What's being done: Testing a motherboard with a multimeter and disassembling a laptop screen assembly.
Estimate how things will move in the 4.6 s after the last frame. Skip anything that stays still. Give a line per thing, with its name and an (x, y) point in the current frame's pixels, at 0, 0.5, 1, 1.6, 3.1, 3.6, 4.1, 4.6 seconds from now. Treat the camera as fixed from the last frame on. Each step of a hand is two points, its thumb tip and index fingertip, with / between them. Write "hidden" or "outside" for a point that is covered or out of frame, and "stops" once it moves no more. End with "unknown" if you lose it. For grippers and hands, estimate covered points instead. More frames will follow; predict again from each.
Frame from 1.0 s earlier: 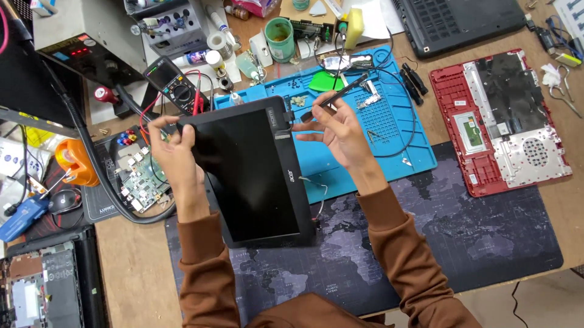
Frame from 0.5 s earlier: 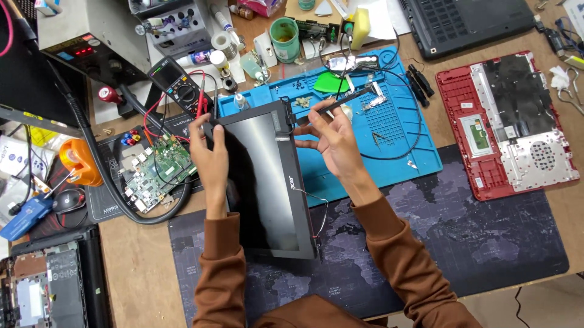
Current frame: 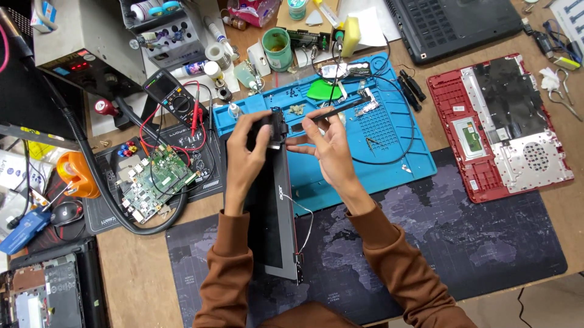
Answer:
Acer laptop screen assembly: (267, 197) (272, 196) (273, 200) (264, 201) (259, 186) stops
black flat pry tool: (328, 113) (333, 118) (334, 119) (324, 130) (309, 137) (303, 142) (307, 141) (285, 171)
left hand: (267, 125)/(272, 110) (283, 124)/(278, 114) (284, 130)/(280, 121) (274, 125)/(272, 116) (248, 107)/(250, 103) (245, 106)/(244, 105) stops
right hand: (306, 120)/(309, 117) (305, 123)/(307, 120) (304, 126)/(306, 124) (288, 141)/(292, 140) (282, 159)/(283, 156) (281, 168)/(280, 165) (281, 167)/(281, 163) (276, 177)/(276, 178)

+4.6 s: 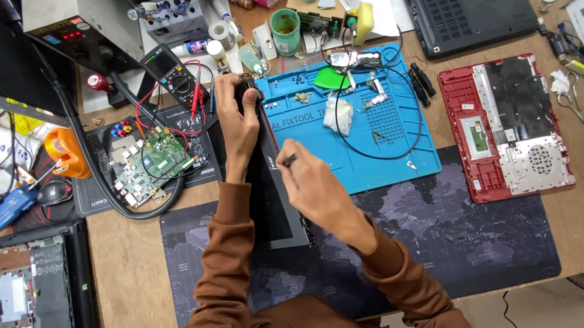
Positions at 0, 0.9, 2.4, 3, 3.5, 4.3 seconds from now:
Acer laptop screen assembly: (259, 171) (256, 171) (236, 182) (229, 167) (232, 171) (235, 160)
black flat pry tool: (290, 160) (305, 142) (374, 207) (377, 157) (366, 170) (311, 152)
left hand: (250, 88)/(247, 87) (239, 86)/(237, 88) (130, 116)/(147, 107) (138, 142)/(91, 154) (293, 175)/(272, 159) (290, 159)/(275, 148)
right hand: (280, 165)/(280, 167) (282, 162)/(281, 159) (349, 188)/(356, 186) (346, 136)/(354, 139) (320, 157)/(326, 153) (292, 156)/(292, 159)

